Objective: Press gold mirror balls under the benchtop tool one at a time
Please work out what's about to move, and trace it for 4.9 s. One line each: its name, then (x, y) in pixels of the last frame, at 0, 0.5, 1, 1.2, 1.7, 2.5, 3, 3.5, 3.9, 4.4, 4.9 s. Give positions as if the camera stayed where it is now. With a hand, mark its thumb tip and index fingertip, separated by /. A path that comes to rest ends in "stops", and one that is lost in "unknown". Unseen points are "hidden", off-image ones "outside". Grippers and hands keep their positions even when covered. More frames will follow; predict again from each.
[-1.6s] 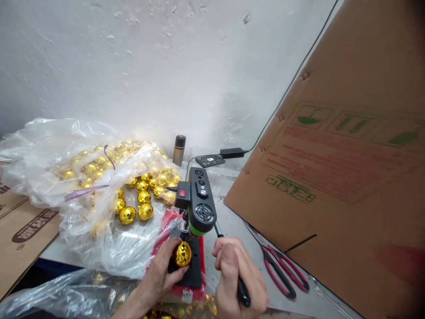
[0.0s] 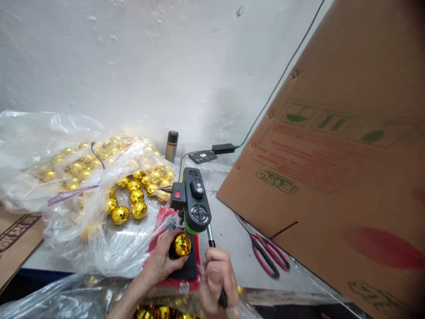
gold mirror ball: (183, 245) (182, 243) (175, 266) hidden hidden hidden hidden hidden hidden hidden hidden
gold mirror ball: (139, 210) (139, 210) (139, 210) (139, 210) (143, 206) (178, 243) (183, 245) stops
black-handled drill press lever: (216, 266) (208, 263) (228, 255) (222, 261) (222, 259) (228, 254) (221, 262) (218, 262) stops
left hand: (181, 256)/(183, 233) (182, 255)/(183, 233) (179, 283)/(173, 251) (159, 266)/(157, 240) (144, 213)/(148, 200) (185, 247)/(176, 230) (183, 252)/(181, 236) (184, 252)/(180, 236) (184, 252)/(180, 238) (184, 252)/(180, 236) (183, 251)/(181, 234)
right hand: (214, 266)/(201, 276) (210, 269)/(196, 279) (222, 239)/(213, 262) (217, 249)/(208, 268) (218, 251)/(210, 274) (222, 244)/(214, 265) (217, 258)/(207, 274) unknown

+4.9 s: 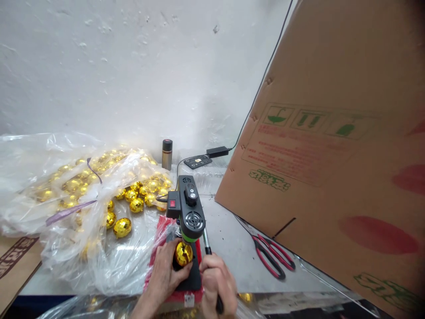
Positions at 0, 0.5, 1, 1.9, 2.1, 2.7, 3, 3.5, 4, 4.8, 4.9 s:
gold mirror ball: (122, 228) (121, 227) (154, 239) (180, 245) (179, 246) (183, 255) stops
black-handled drill press lever: (214, 267) (215, 264) (221, 258) (222, 259) (221, 258) (219, 263) (215, 266) (214, 266) (214, 267) (218, 265) (222, 257)
left hand: (185, 261)/(182, 243) (135, 243)/(135, 230) (151, 230)/(151, 228) (183, 253)/(176, 234) (181, 254)/(175, 235) (184, 268)/(181, 242) (184, 270)/(181, 243) (185, 270)/(181, 243) (186, 270)/(181, 242) (186, 270)/(181, 243) (184, 274)/(180, 246)

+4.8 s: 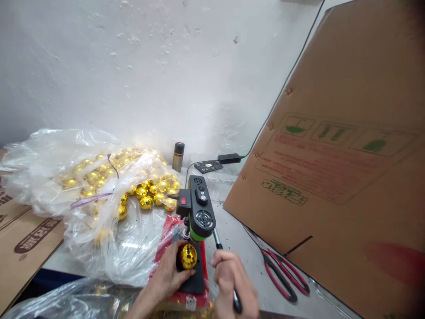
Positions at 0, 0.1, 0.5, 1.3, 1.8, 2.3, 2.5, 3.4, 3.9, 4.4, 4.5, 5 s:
gold mirror ball: (122, 212) (122, 212) (136, 220) (169, 239) (183, 255) (188, 255) (189, 257) (189, 257) (190, 258) (182, 274) (178, 295) hidden
black-handled drill press lever: (226, 269) (230, 260) (231, 260) (232, 258) (231, 261) (230, 263) (225, 267) (220, 269) (213, 275) (232, 259) (228, 265) (225, 269)
left hand: (190, 272)/(187, 245) (188, 277)/(185, 248) (130, 220)/(132, 212) (169, 232)/(165, 229) (185, 266)/(180, 244) (190, 267)/(188, 244) (188, 271)/(187, 246) (188, 272)/(189, 246) (189, 272)/(189, 246) (181, 290)/(182, 260) (177, 312)/(173, 268) (154, 201)/(147, 202)

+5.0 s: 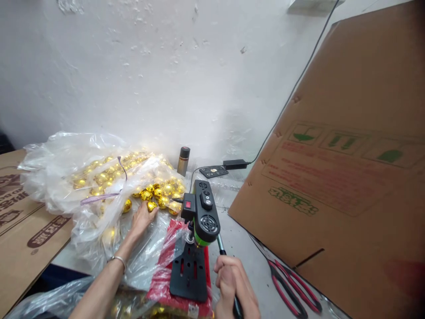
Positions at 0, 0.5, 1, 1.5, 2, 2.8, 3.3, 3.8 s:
gold mirror ball: (152, 206) (177, 249) (187, 258) (191, 263) stops
black-handled drill press lever: (229, 276) (237, 263) (235, 267) (235, 269) (230, 274) (226, 277) (225, 278) (223, 279)
left hand: (159, 204)/(152, 204) (181, 249)/(176, 240) (189, 268)/(185, 248) (189, 274)/(191, 251) (195, 275)/(191, 252) (192, 275)/(191, 254) (192, 274)/(192, 256) (193, 273)/(193, 252)
right hand: (226, 264)/(215, 286) (228, 247)/(222, 272) (229, 255)/(222, 276) (229, 257)/(221, 277) (227, 270)/(216, 290) (225, 278)/(210, 292) (225, 280)/(211, 294) (222, 282)/(210, 296)

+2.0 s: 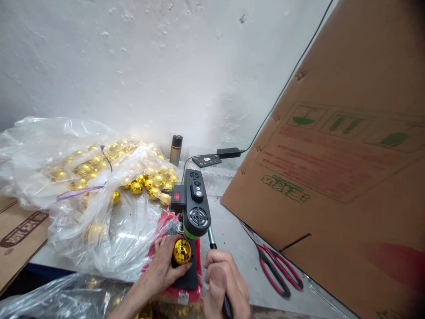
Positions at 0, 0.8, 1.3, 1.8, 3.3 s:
left hand: (186, 262)/(183, 241) (184, 263)/(183, 243) (184, 262)/(184, 245) (185, 261)/(185, 241) (170, 201)/(167, 198)
right hand: (215, 264)/(204, 285) (214, 272)/(199, 286) (214, 273)/(199, 287) (211, 274)/(199, 288) (213, 261)/(202, 286)

